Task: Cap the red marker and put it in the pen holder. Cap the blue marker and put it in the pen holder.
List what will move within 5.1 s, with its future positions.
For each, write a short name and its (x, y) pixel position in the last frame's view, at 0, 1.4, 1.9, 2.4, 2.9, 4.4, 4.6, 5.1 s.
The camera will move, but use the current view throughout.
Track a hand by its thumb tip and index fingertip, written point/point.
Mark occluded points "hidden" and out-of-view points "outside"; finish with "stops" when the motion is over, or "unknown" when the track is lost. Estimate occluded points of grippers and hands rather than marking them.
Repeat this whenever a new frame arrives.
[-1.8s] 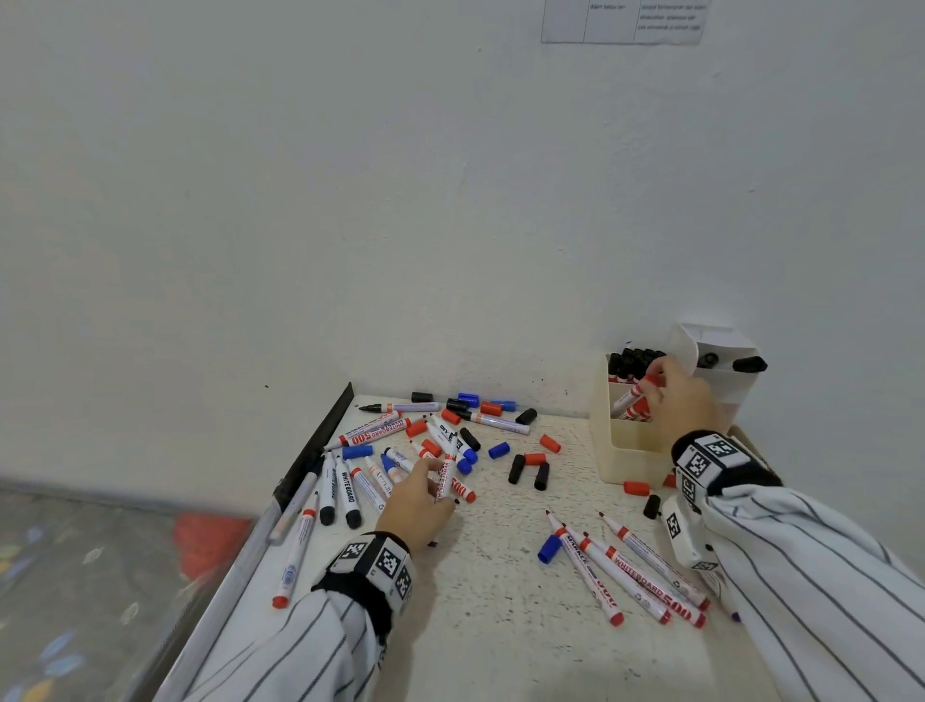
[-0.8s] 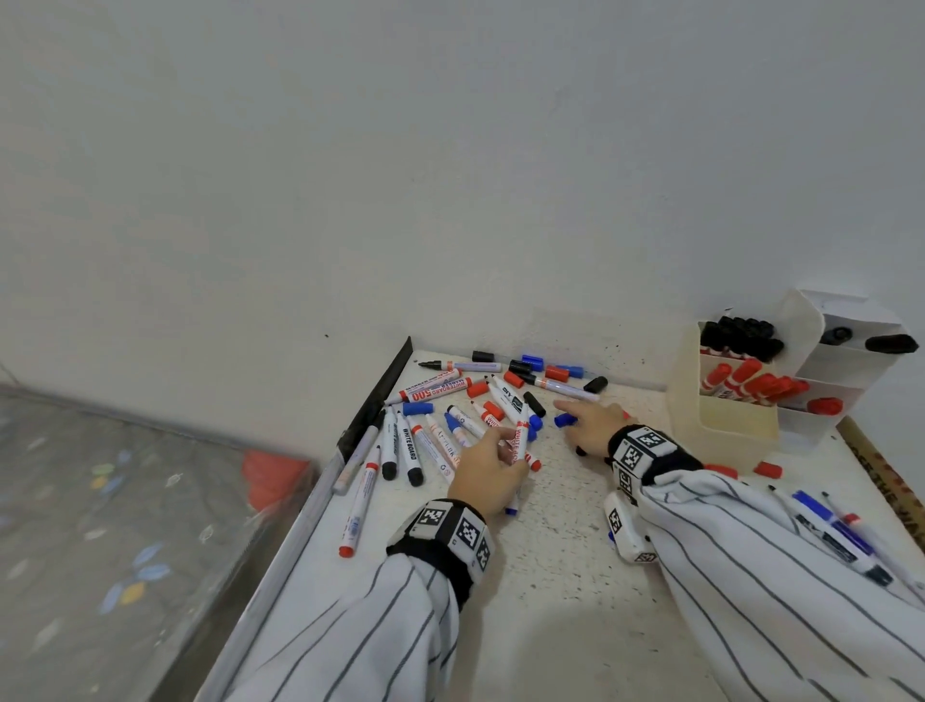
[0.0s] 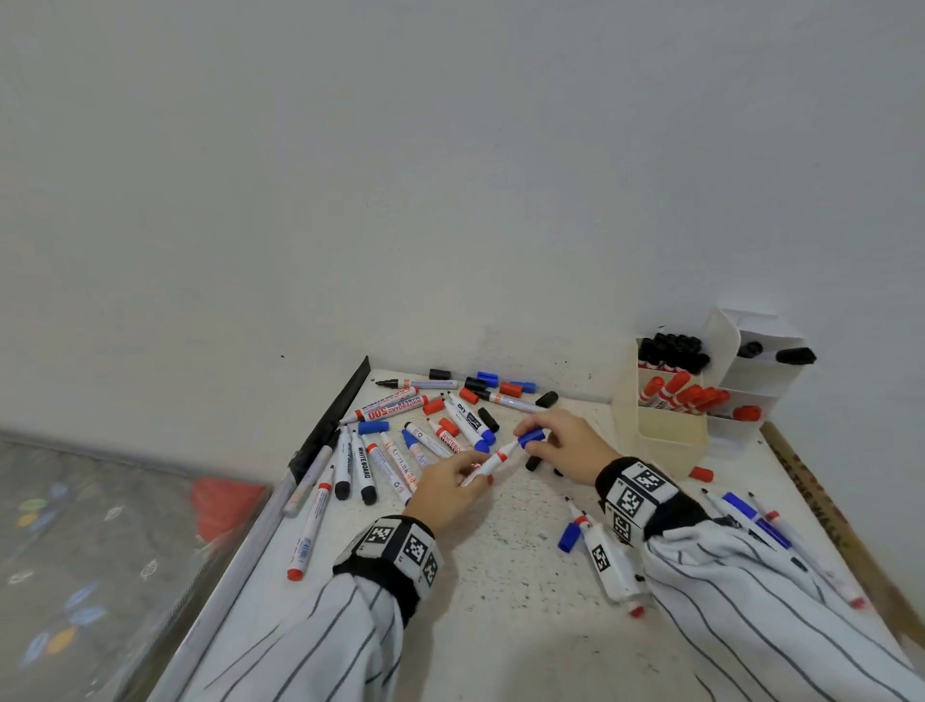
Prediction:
white marker with red band and blue end: (493, 463) (604, 511) (662, 491) (719, 408) (712, 439) stops
blue marker cap: (532, 437) (639, 491) (729, 453) (766, 397) (732, 431) stops
white marker with red print: (605, 561) (605, 561) (605, 561) (596, 554) (563, 538) (489, 521) stops
red marker cap: hidden (903, 672) (903, 672) (903, 672) (903, 672) (903, 672) (824, 651) (822, 654)
left hand: (491, 470)/(498, 453) (609, 488)/(618, 528) (604, 522)/(597, 527) (612, 546)/(606, 540) (581, 526)/(583, 528) (515, 508)/(509, 492) (515, 511)/(509, 497) (518, 515)/(513, 500)
right hand: (526, 444)/(512, 431) (635, 452)/(638, 489) (702, 430)/(704, 456) (752, 396)/(747, 382) (725, 440)/(717, 417) (766, 567)/(760, 555) (792, 609)/(795, 599) (767, 617)/(789, 616)

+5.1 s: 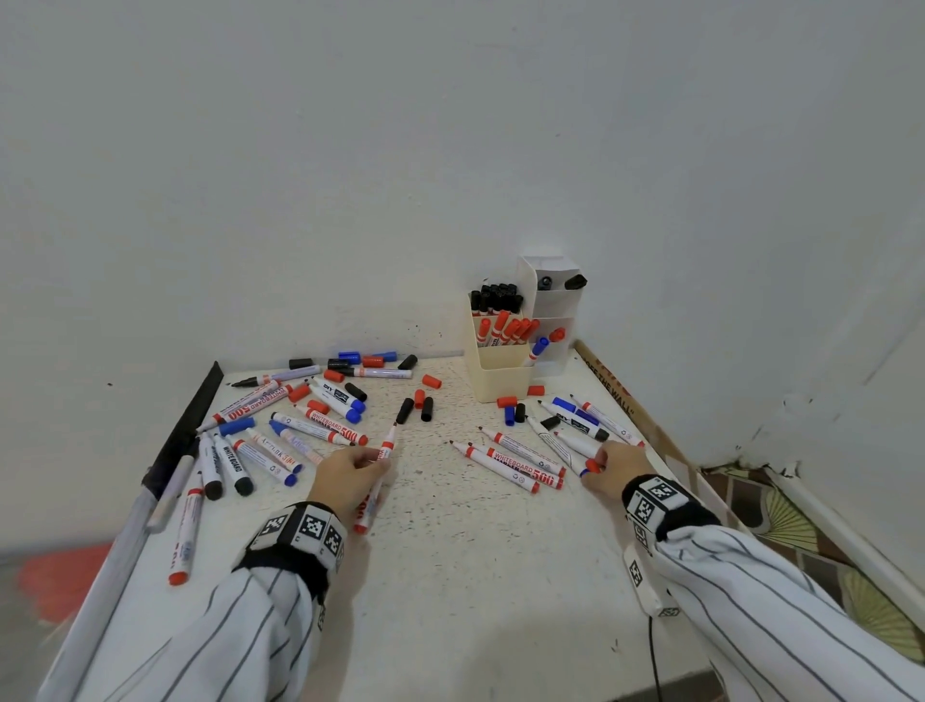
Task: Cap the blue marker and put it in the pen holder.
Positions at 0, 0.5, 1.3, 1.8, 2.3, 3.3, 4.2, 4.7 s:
white marker with red print: (376, 481) (400, 461) (402, 468) (411, 457) (410, 458) (447, 436) (572, 315) (518, 315)
red marker cap: (593, 465) (506, 441) (427, 449) (432, 439) (425, 439) (490, 406) (612, 291) (536, 289)
left hand: (389, 456)/(384, 449) (400, 461)/(405, 449) (408, 474)/(415, 456) (406, 460)/(414, 463) (406, 449)/(416, 477) (417, 455)/(421, 440) (561, 443)/(540, 446) (531, 437)/(529, 434)
right hand: (583, 471)/(596, 466) (504, 444)/(491, 430) (427, 439)/(423, 446) (428, 416)/(444, 450) (424, 418)/(431, 445) (489, 385)/(493, 415) (606, 292)/(601, 286) (537, 285)/(530, 282)

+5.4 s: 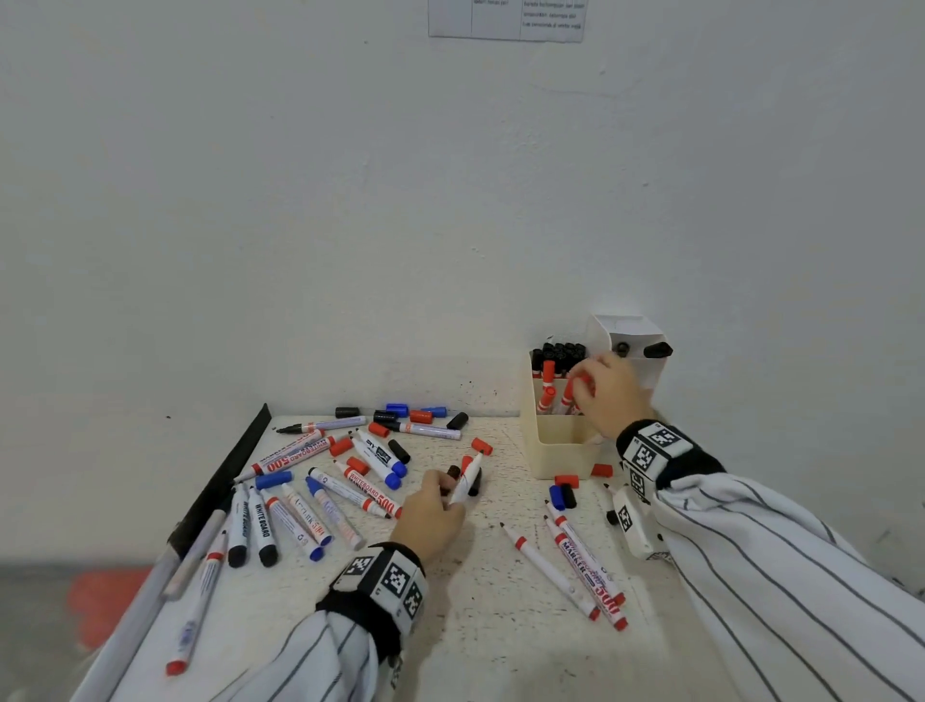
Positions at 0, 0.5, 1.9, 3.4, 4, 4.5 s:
white marker with blue end: (464, 482) (422, 509) (422, 509) (447, 522) (477, 529) (509, 523)
blue marker cap: hidden hidden hidden (547, 494) (518, 510) (540, 506)
left hand: (458, 499)/(458, 481) (417, 519)/(418, 515) (417, 520)/(414, 513) (434, 527)/(440, 509) (476, 539)/(484, 522) (508, 526)/(516, 517)
right hand: (578, 377)/(567, 376) (546, 492)/(542, 490) (608, 504)/(606, 486) (552, 496)/(542, 480) (524, 492)/(517, 508) (545, 498)/(537, 503)

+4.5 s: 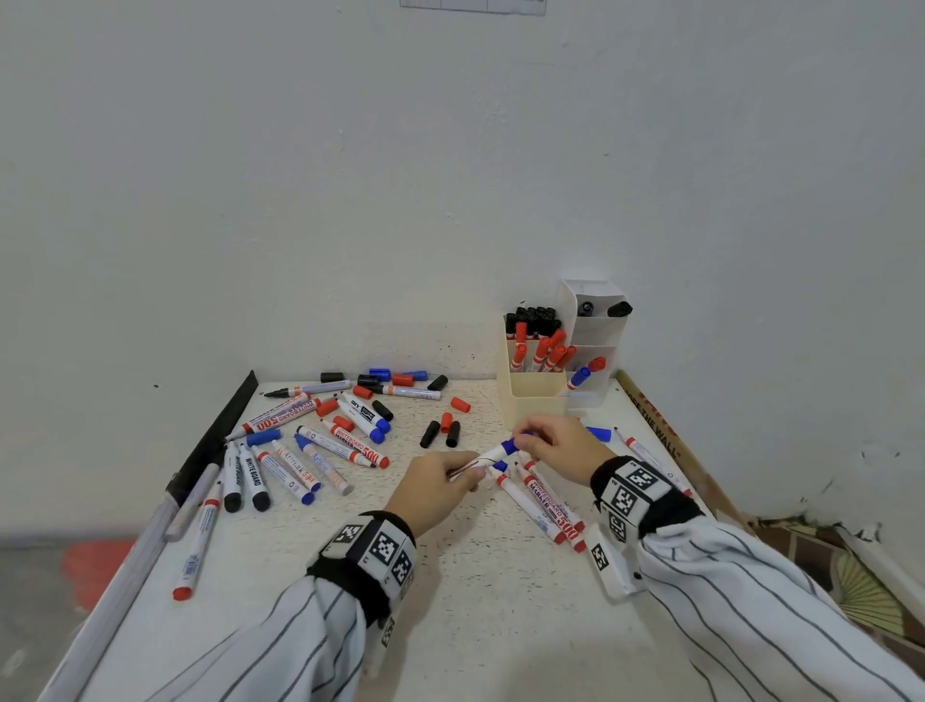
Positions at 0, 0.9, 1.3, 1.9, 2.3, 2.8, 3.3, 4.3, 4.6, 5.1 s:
white marker with blue end: (483, 460) (556, 391) stops
blue marker cap: (510, 446) (567, 378) stops
white marker with red print: (528, 507) (489, 538) (429, 492) (397, 492) (403, 477) (414, 476) (415, 470) (526, 343) (530, 347) (510, 344)
red marker cap: (540, 431) (540, 431) (537, 429) (528, 431) (512, 419) (445, 452) (440, 452) (552, 313) (545, 317) (509, 325)
white marker with red 500 print: (358, 446) (358, 446) (358, 446) (358, 446) (358, 446) (358, 446) (358, 446) (358, 446) (358, 446) (382, 451)
left hand: (482, 463)/(490, 456) (493, 505)/(495, 502) (439, 479)/(442, 475) (418, 486)/(414, 476) (405, 485)/(409, 462) (399, 486)/(417, 462) (416, 468)/(421, 477) (369, 462)/(363, 436) (368, 452)/(371, 423) (387, 453)/(397, 440)
right hand: (514, 438)/(507, 442) (577, 369)/(571, 367) (530, 437)/(525, 429) (524, 442)/(526, 444) (502, 424)/(497, 417) (444, 459)/(428, 445) (433, 425)/(444, 459) (547, 311)/(545, 306) (541, 317)/(539, 304) (515, 338)/(504, 336)

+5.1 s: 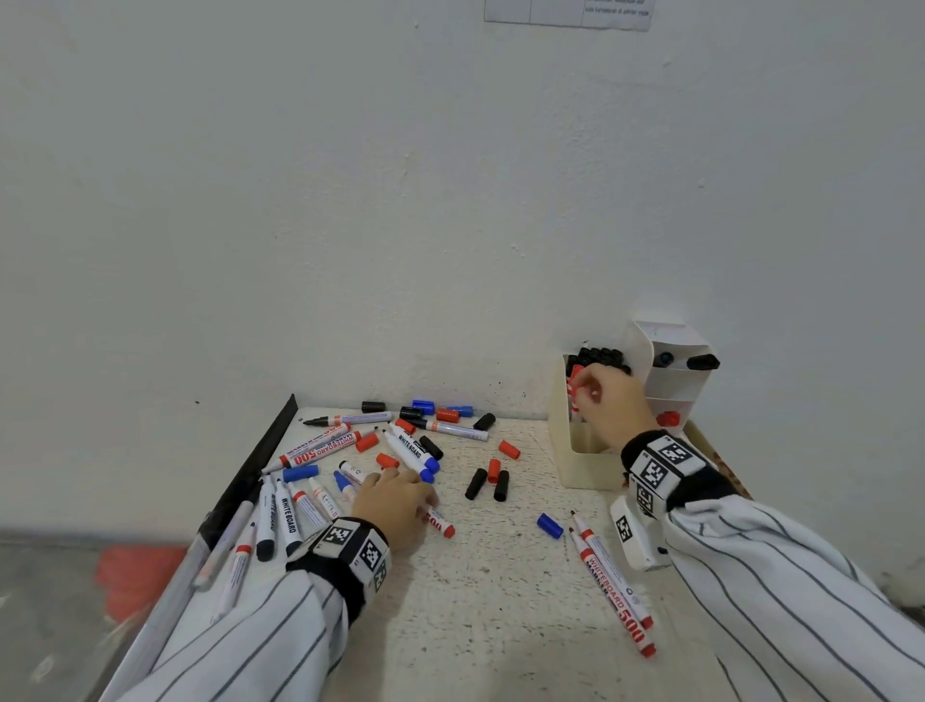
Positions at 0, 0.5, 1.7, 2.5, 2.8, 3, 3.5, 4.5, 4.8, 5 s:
white marker with red 500 print: (431, 515) (437, 456) (418, 517) (457, 557) (476, 546) (509, 568) (539, 601) (491, 515) (483, 498) (484, 495)
black marker cap: (621, 514) (619, 510) (519, 510) (520, 533) stops
black marker cap: hidden hidden hidden hidden hidden hidden hidden (701, 613) (726, 672) (726, 672)
left hand: (431, 506)/(442, 490) (441, 445)/(430, 416) (417, 501)/(398, 486) (428, 555)/(423, 528) (448, 542)/(443, 519) (475, 552)/(472, 528) (498, 571)/(498, 543) (471, 522)/(467, 499) (463, 512)/(461, 490) (463, 508)/(462, 487)
right hand: (583, 389)/(570, 387) (619, 514)/(609, 496) (514, 513)/(497, 495) (632, 558)/(620, 549) (808, 660)/(793, 641) outside outside (625, 496)/(611, 494) (643, 502)/(621, 479) (658, 495)/(624, 481)

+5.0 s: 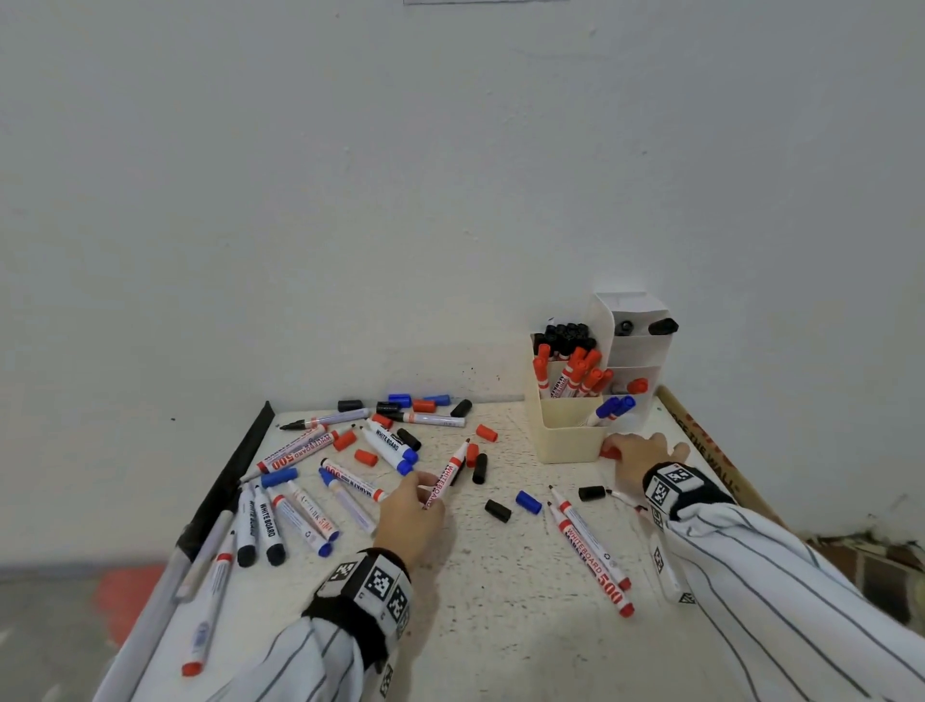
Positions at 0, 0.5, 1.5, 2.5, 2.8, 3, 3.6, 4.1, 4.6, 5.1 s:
white marker with red 500 print: (447, 476) (457, 484) (439, 491) (473, 524) (450, 516) (437, 517) (443, 542) (458, 553) (448, 501) (572, 361)
red marker cap: (610, 450) (631, 451) (611, 510) (521, 494) (488, 493) (465, 490) (476, 517) (489, 535) (472, 473) (596, 324)
left hand: (439, 493)/(437, 473) (446, 503)/(447, 484) (427, 512)/(428, 491) (467, 538)/(470, 521) (442, 526)/(446, 506) (427, 520)/(439, 527) (446, 551)/(440, 546) (442, 560)/(448, 565) (439, 512)/(449, 507) (400, 515)/(390, 487)
right hand: (631, 461)/(599, 450) (634, 455)/(625, 457) (600, 518)/(592, 514) (512, 493)/(508, 499) (476, 460)/(490, 505) (459, 455)/(464, 495) (465, 487)/(485, 526) (490, 503)/(496, 541) (466, 464)/(472, 478) (594, 325)/(587, 318)

